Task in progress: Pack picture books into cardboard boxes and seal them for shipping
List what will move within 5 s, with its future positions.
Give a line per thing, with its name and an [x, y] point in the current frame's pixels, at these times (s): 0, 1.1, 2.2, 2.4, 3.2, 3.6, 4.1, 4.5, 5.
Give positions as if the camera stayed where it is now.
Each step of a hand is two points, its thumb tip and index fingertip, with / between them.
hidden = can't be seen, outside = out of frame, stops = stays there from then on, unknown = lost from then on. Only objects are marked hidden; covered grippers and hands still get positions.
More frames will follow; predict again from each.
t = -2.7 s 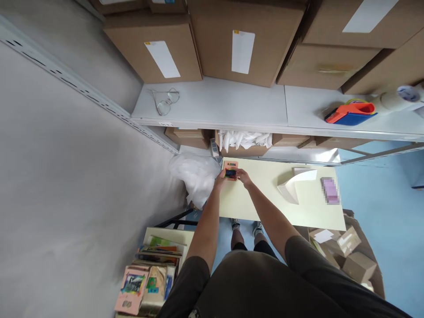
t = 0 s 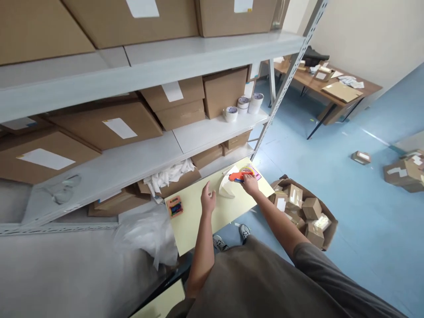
orange and blue tape dispenser: [240, 177] [255, 194] stops
stack of white label sheets: [227, 184] [230, 182] [235, 171] stops
translucent white wrapping sheet: hidden hidden hidden hidden hidden hidden [150, 252] [139, 261] [132, 266]
left hand: [213, 191]/[210, 181] [218, 203]/[212, 195] [180, 240]/[169, 235] [159, 268]/[146, 266] [147, 259]/[140, 258] [157, 237]/[150, 235] [146, 246]/[146, 246] [126, 262]/[133, 258] [124, 256]/[105, 265]
right hand: [241, 182]/[242, 179] [234, 197]/[233, 193] [197, 204]/[190, 197] [180, 225]/[170, 220] [156, 240]/[151, 235] [163, 233]/[156, 229] [160, 235]/[154, 231] [142, 259]/[138, 259] [131, 261]/[135, 260]

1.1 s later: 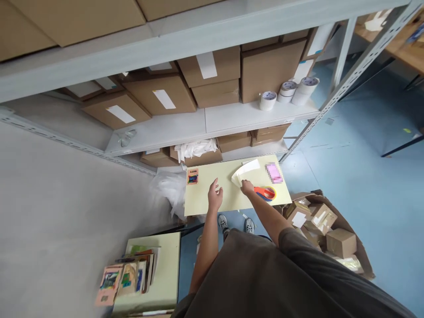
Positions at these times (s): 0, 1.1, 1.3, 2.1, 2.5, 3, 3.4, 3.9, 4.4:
stack of white label sheets: [244, 172] [254, 164] stops
translucent white wrapping sheet: hidden hidden hidden hidden hidden [168, 201] [158, 203] [148, 204] [195, 189]
left hand: [221, 187]/[218, 178] [181, 202]/[175, 195] [162, 214]/[155, 209] [162, 204]/[159, 201] [175, 192]/[171, 189] [167, 196]/[167, 195] [150, 200]/[155, 199] [146, 195]/[137, 195] [188, 188]/[188, 187]
right hand: [241, 188]/[242, 184] [203, 180]/[200, 172] [185, 191]/[179, 184] [171, 195]/[169, 190] [180, 192]/[177, 187] [177, 192]/[175, 187] [160, 203]/[158, 202] [147, 200]/[150, 201] [203, 181]/[206, 185]

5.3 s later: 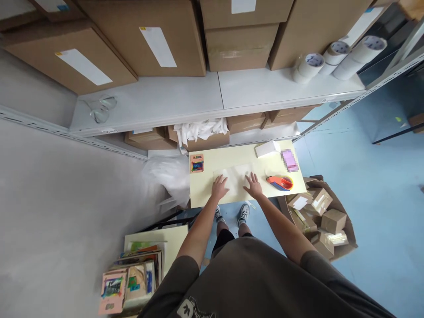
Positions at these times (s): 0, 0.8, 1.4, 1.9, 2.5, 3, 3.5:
small pink picture book: [197, 163] [197, 163] [189, 171] [220, 178] [219, 178] [219, 178] [223, 177]
left hand: [228, 189]/[227, 178] [207, 178]/[202, 168] [188, 177]/[188, 175] [216, 187]/[216, 184] [216, 184]/[216, 183] [217, 185]/[216, 183] [220, 184]/[222, 182]
right hand: [245, 186]/[246, 176] [216, 178]/[217, 168] [195, 174]/[196, 170] [224, 179]/[227, 179] [226, 193]/[223, 182] [227, 192]/[223, 181] [225, 181]/[223, 177]

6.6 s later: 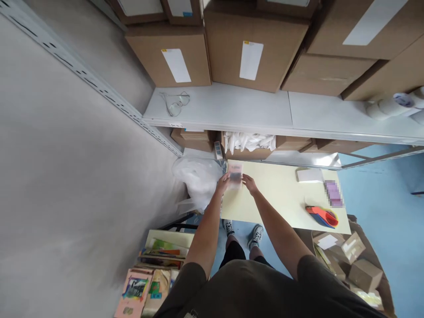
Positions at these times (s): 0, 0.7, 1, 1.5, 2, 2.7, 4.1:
small brown cardboard box: hidden hidden outside outside outside outside [293, 200]
left hand: [230, 177]/[230, 173] [229, 211]/[226, 202] [224, 262]/[217, 250] outside outside outside [258, 242]/[247, 210]
right hand: [241, 176]/[238, 176] [253, 199]/[247, 189] [246, 227]/[237, 216] outside outside outside [335, 242]/[321, 211]

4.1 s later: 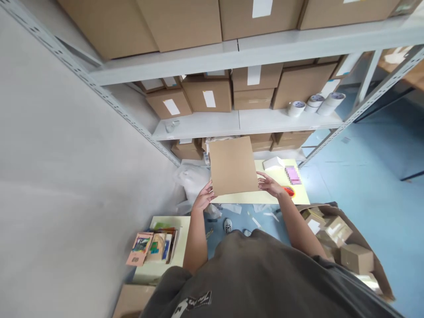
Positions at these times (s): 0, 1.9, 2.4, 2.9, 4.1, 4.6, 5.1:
small brown cardboard box: [233, 165] [246, 176] [244, 174] [246, 171] stops
left hand: [214, 193]/[212, 180] [230, 169]/[223, 166] [230, 169]/[222, 164] unknown
right hand: [261, 188]/[256, 173] [260, 179]/[262, 172] unknown

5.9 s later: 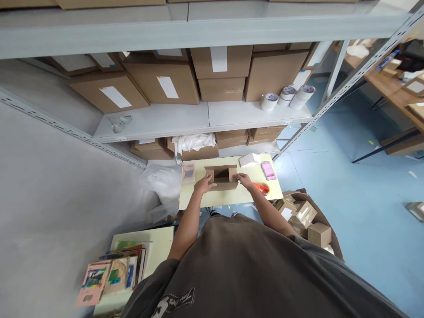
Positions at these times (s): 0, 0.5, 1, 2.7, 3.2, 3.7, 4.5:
left hand: [216, 184]/[212, 176] [216, 186]/[211, 176] [215, 180]/[199, 170] [213, 175]/[204, 171] [212, 175]/[206, 171] stops
right hand: [236, 175]/[234, 178] [233, 185]/[232, 179] [233, 181]/[240, 173] [232, 174]/[234, 170] unknown

